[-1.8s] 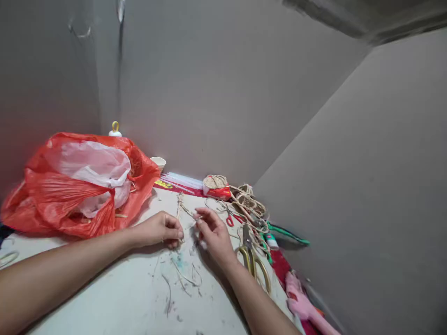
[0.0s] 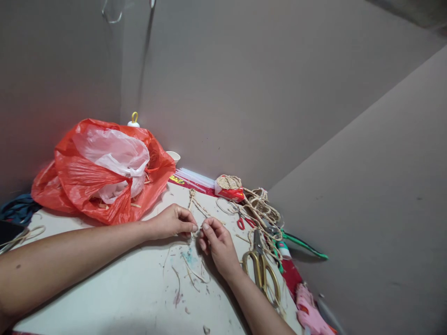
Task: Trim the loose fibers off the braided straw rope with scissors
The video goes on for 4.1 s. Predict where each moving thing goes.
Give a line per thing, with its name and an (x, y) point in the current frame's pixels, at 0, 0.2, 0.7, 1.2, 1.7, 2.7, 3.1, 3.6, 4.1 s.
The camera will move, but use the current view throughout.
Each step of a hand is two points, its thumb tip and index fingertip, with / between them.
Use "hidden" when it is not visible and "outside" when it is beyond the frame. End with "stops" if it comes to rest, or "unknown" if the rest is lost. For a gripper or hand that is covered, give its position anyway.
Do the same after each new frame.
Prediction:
braided straw rope: (193, 197) (193, 197) (195, 197) (195, 198) (193, 197) (204, 199) (212, 202) (210, 203) (207, 200)
left hand: (201, 229)/(196, 231) (202, 228)/(196, 230) (203, 225)/(195, 227) (203, 226)/(195, 228) (200, 228)/(195, 231) (205, 226)/(199, 221) (203, 227)/(198, 225) stops
right hand: (204, 223)/(204, 230) (205, 223)/(205, 231) (221, 218)/(220, 220) (210, 223)/(211, 216) (199, 228)/(198, 233) (204, 233)/(200, 239) (205, 235)/(199, 236) (200, 236)/(196, 242) (199, 238)/(194, 244)

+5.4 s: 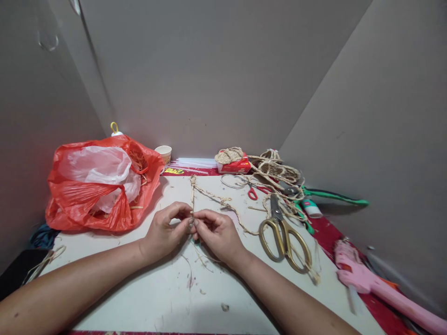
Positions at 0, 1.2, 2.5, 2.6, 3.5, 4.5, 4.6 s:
left hand: (190, 220)/(191, 216) (194, 217)/(187, 213) (189, 223)/(192, 223) (190, 224)/(195, 224) (186, 221)/(187, 229) (178, 216)/(189, 203) (182, 223)/(197, 208)

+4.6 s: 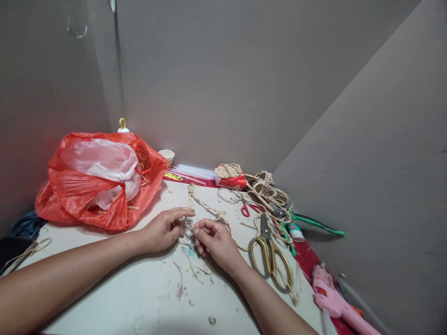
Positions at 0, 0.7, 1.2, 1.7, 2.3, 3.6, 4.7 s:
braided straw rope: (191, 194) (188, 194) (182, 197) (182, 198) (188, 195) stops
gold-handled scissors: (267, 247) (267, 247) (262, 249) (332, 305) (227, 280) (197, 268) (197, 268)
left hand: (180, 229)/(196, 216) (185, 223)/(185, 225) (182, 227)/(186, 228) (184, 226)/(182, 228) (185, 216)/(182, 218) (181, 203)/(180, 204) (184, 209)/(183, 210)
right hand: (192, 228)/(194, 233) (224, 229)/(223, 227) (264, 265)/(266, 250) outside/(354, 330) (242, 315)/(213, 308) (200, 264)/(181, 293) (199, 264)/(190, 290)

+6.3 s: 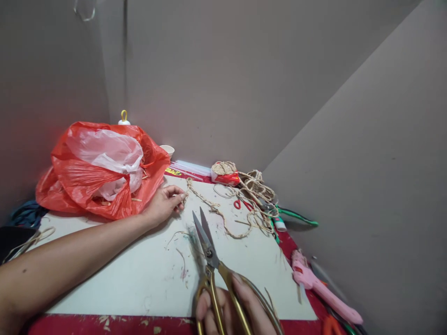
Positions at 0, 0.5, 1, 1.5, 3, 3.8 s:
gold-handled scissors: (217, 274) (204, 258) (205, 259) (204, 249) (204, 246) (254, 248)
left hand: (188, 195)/(186, 198) (189, 198)/(187, 200) (190, 199)/(189, 201) (193, 202)/(189, 204) (195, 210)/(190, 218) (190, 216)/(194, 210)
right hand: (228, 271)/(198, 317) (211, 248)/(185, 285) (210, 250)/(187, 291) (209, 239)/(191, 270) (211, 239)/(198, 269) (245, 252)/(253, 264)

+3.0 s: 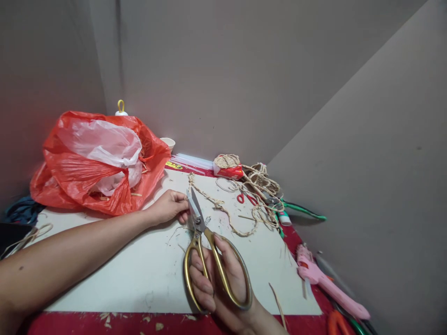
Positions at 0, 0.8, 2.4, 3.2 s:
braided straw rope: (192, 182) (192, 181) (197, 172) (244, 248)
gold-handled scissors: (206, 242) (259, 244) outside (384, 270)
left hand: (196, 205)/(191, 212) (191, 211)/(195, 205) (201, 157)/(194, 153) (251, 261)/(247, 249)
right hand: (213, 235)/(200, 267) (249, 248)/(257, 259) outside (400, 290)/(316, 248)

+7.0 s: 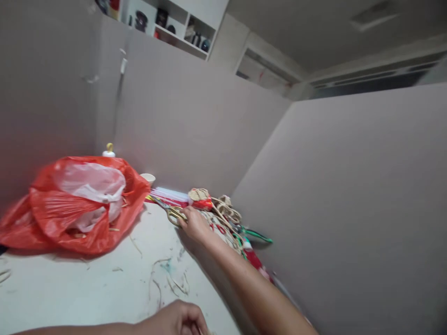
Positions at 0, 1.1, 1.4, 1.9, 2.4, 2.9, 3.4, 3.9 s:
braided straw rope: hidden outside (198, 319) (196, 313) (188, 289) (184, 271) (188, 279) (193, 291)
orange and green scissors: hidden outside outside outside outside (228, 261) (214, 282) (220, 285)
left hand: outside outside (193, 329)/(197, 316) (193, 322)/(195, 307) (188, 300)/(189, 284) (186, 284)/(184, 269) (190, 294)/(192, 279) (186, 301)/(195, 288)
right hand: (180, 220)/(181, 214) outside outside outside outside (209, 264)/(207, 262) (194, 295)/(194, 290) (206, 299)/(204, 296)

